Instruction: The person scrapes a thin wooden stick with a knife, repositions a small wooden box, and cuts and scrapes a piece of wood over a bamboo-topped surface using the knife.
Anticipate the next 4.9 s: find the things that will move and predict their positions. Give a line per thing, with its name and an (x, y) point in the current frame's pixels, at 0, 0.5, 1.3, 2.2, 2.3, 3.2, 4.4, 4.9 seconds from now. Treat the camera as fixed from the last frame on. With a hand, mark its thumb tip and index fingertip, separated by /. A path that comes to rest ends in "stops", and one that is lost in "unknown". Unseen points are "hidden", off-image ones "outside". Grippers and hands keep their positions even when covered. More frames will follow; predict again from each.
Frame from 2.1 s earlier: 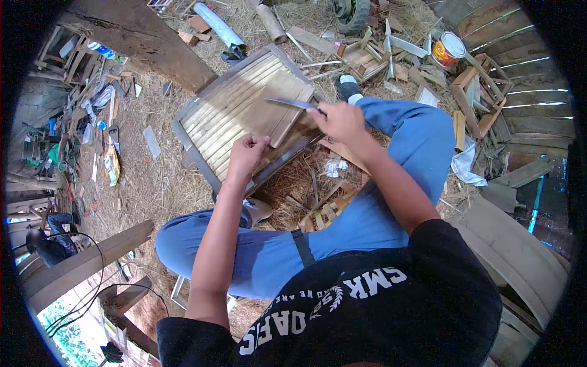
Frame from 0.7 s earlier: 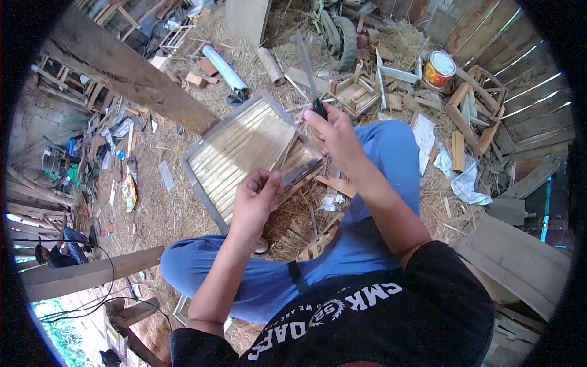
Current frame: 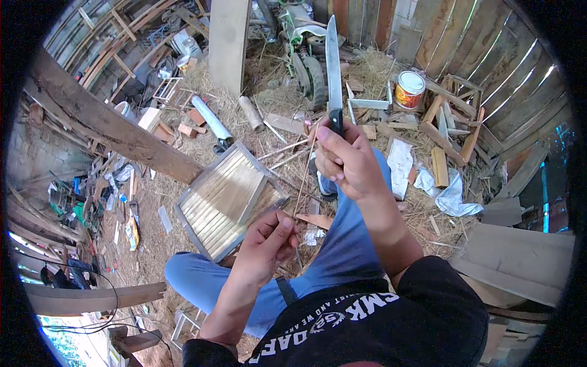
black-handled knife: (335, 90) (355, 88) (420, 90) (232, 95) (228, 110) (251, 192) (240, 204) (247, 197)
thin wooden stick: (305, 174) (315, 194) (319, 277) (217, 184) (215, 183) (237, 207) stops
left hand: (287, 218)/(293, 230) (295, 238)/(306, 253) (292, 326)/(300, 325) (212, 218)/(226, 228) (208, 209)/(214, 220) (229, 220)/(229, 224) (234, 218)/(235, 222) (233, 219)/(235, 224)
right hand: (322, 127)/(316, 137) (337, 133)/(332, 146) (368, 176)/(336, 194) (221, 143)/(223, 152) (225, 144)/(224, 153) (256, 199)/(263, 204) (246, 211)/(255, 216) (251, 205)/(259, 210)

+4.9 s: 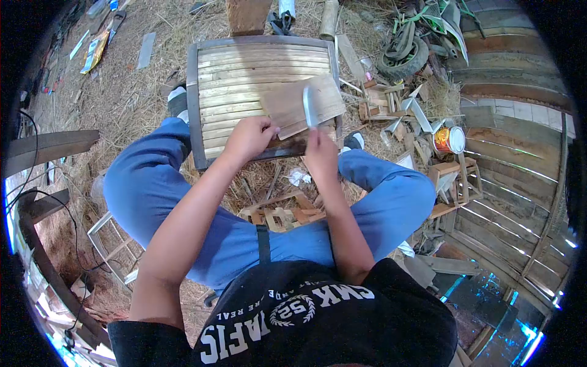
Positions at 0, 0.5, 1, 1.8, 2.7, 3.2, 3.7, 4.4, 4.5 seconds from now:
black-handled knife: (310, 116) (314, 112) (295, 119) (286, 122) (303, 117) (309, 116) (300, 117) (316, 112) (303, 116)
right hand: (311, 130)/(309, 139) (310, 128)/(309, 137) (302, 133)/(303, 145) (295, 137)/(294, 146) (306, 130)/(305, 140) (311, 129)/(307, 139) (308, 132)/(305, 141) (316, 128)/(313, 139) (304, 133)/(303, 143)

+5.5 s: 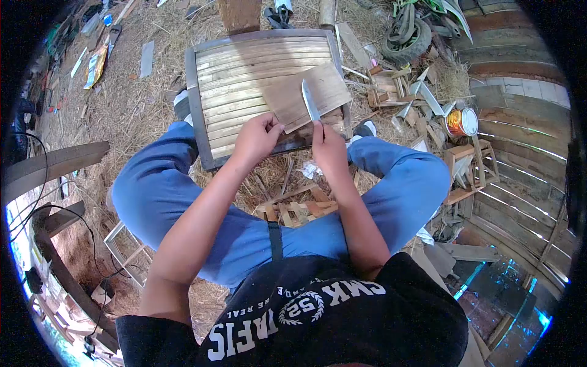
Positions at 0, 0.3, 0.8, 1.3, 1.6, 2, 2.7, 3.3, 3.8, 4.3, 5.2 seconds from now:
black-handled knife: (312, 108) (302, 111) (308, 107) (314, 107) (303, 110) (322, 104) (306, 108) (302, 111) (322, 104) (294, 115) (306, 114)
right hand: (317, 122)/(317, 134) (312, 123)/(312, 135) (314, 123)/(312, 135) (321, 120)/(318, 128) (312, 124)/(312, 133) (320, 122)/(318, 132) (314, 123)/(314, 133) (311, 127)/(310, 137) (318, 121)/(317, 131) (306, 129)/(307, 139) (312, 129)/(314, 140)

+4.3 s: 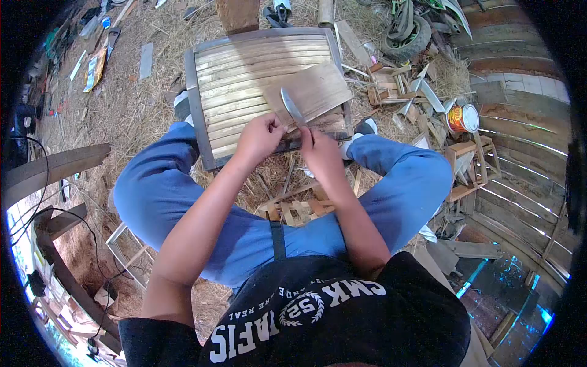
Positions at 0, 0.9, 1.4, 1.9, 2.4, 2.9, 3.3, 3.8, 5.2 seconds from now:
black-handled knife: (294, 114) (307, 112) (320, 102) (295, 113) (318, 103) (308, 105) (322, 100) (295, 112) (322, 102)
right hand: (306, 127)/(308, 137) (313, 128)/(315, 139) (321, 117)/(321, 129) (306, 127)/(307, 137) (322, 119)/(322, 128) (317, 121)/(318, 130) (325, 114)/(325, 126) (308, 126)/(310, 135) (320, 120)/(318, 132)

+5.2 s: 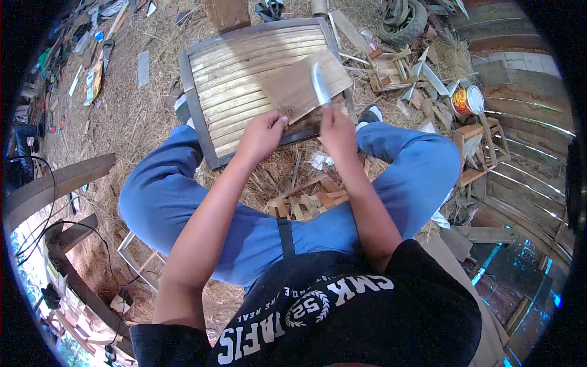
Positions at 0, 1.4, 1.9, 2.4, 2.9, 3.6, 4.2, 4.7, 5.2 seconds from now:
black-handled knife: (322, 92) (299, 108) (303, 104) (317, 99) (312, 106) (320, 101) (305, 112) (300, 113) (308, 111)
right hand: (321, 110)/(320, 122) (308, 119)/(320, 129) (316, 114)/(326, 125) (325, 114)/(335, 126) (321, 116)/(331, 126) (326, 113)/(335, 124) (321, 120)/(329, 127) stops

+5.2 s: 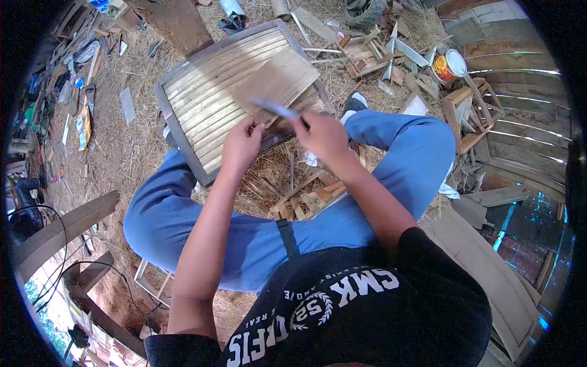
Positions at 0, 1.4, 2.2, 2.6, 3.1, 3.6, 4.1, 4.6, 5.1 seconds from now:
black-handled knife: (281, 111) (288, 96) (300, 94) (333, 36) outside outside outside outside outside
thin wooden stick: (286, 106) (282, 108) (285, 108) (301, 82) outside outside outside outside outside
left hand: (263, 125)/(257, 128) (262, 129)/(257, 130) (262, 128)/(256, 131) (280, 107)/(276, 118) (305, 27)/(297, 37) (299, 23)/(295, 32) (302, 23)/(297, 31) (298, 26)/(292, 33) (308, 27)/(300, 34)
right hand: (293, 119)/(307, 124) (298, 110)/(311, 118) (303, 107)/(315, 115) (333, 42)/(335, 62) outside outside outside outside outside

